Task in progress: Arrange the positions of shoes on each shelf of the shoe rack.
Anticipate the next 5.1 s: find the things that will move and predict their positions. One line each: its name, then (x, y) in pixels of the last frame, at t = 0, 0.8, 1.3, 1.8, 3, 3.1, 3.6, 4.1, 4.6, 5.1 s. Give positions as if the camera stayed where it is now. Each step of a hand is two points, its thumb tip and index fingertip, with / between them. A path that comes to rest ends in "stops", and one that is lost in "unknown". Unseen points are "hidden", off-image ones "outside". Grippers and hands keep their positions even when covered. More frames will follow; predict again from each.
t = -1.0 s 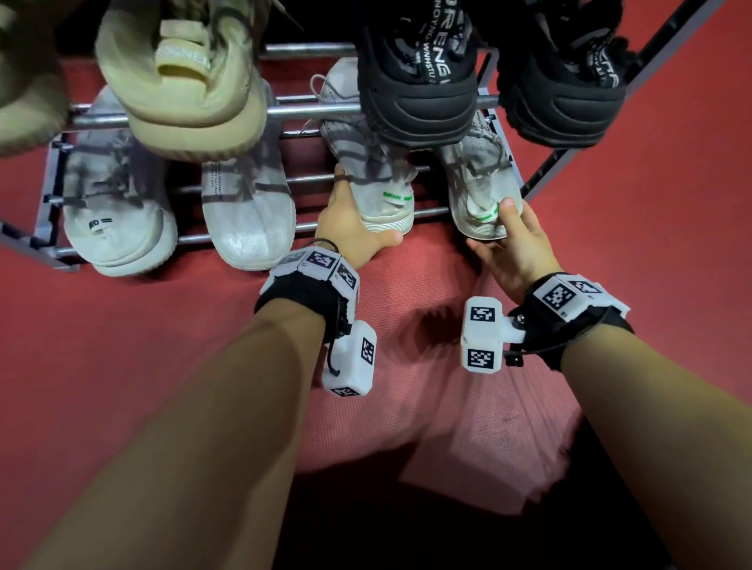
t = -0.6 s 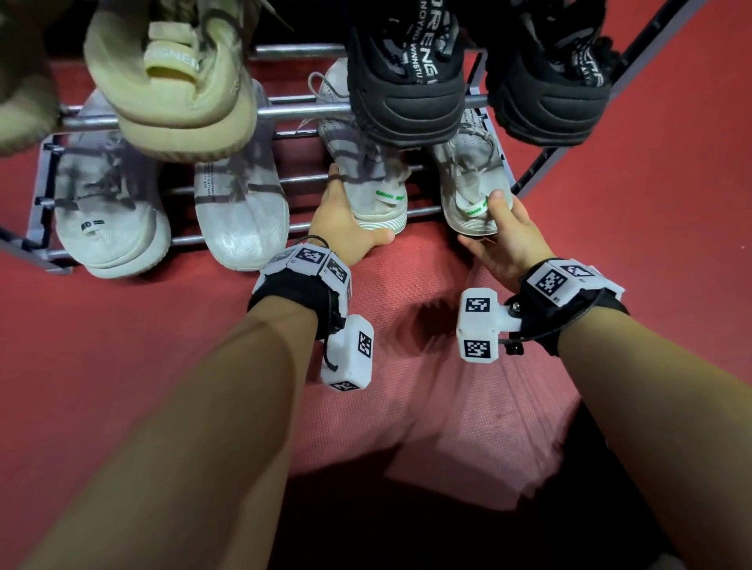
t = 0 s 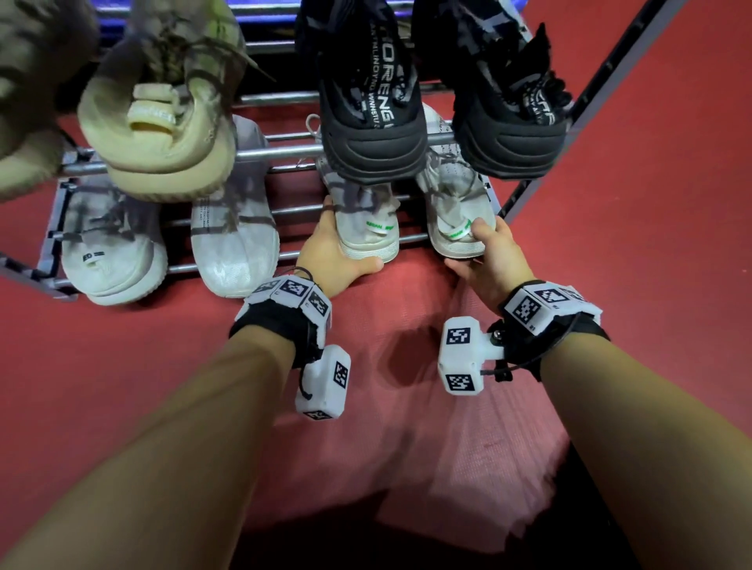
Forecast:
white sneaker with green heel tab: (361, 202) (349, 190) stops
white sneaker with black lettering: (233, 217) (233, 217) (233, 217) (232, 218) (237, 359) (219, 384) (180, 364) (222, 364) (228, 344) (265, 266)
white sneaker with black lettering: (112, 233) (112, 233) (112, 233) (113, 224) (111, 211) stops
left hand: (380, 261)/(345, 212) (362, 256)/(329, 210) (159, 257)/(126, 233) (139, 272)/(79, 241) (186, 310)/(163, 229) (204, 346)/(190, 266) (124, 327)/(134, 352) (168, 302)/(179, 331) (150, 292)/(179, 319) (118, 279)/(113, 278)
right hand: (468, 222)/(472, 212) (483, 224)/(486, 231) (296, 261)/(311, 242) (246, 243)/(276, 231) (240, 324)/(226, 281) (204, 338)/(189, 302) (225, 312)/(255, 274) (290, 405)/(255, 419) (297, 409)/(286, 373) (306, 307)/(292, 290)

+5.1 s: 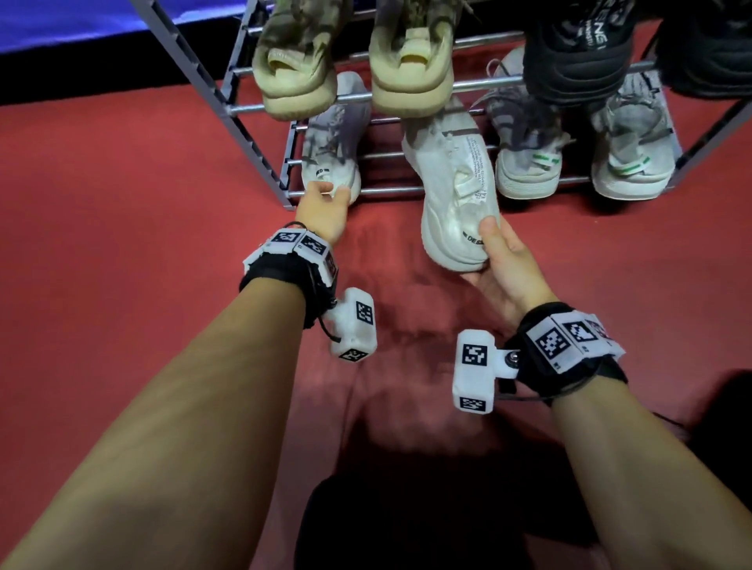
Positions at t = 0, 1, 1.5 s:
white sneaker with black lettering: (450, 182) (407, 155) (415, 151)
white sneaker with black lettering: (334, 139) (335, 155) (338, 156)
left hand: (345, 185)/(335, 188) (353, 197)/(312, 183) (349, 199)/(313, 179)
right hand: (478, 218)/(463, 207) (429, 175)/(429, 165) (434, 174)/(444, 163)

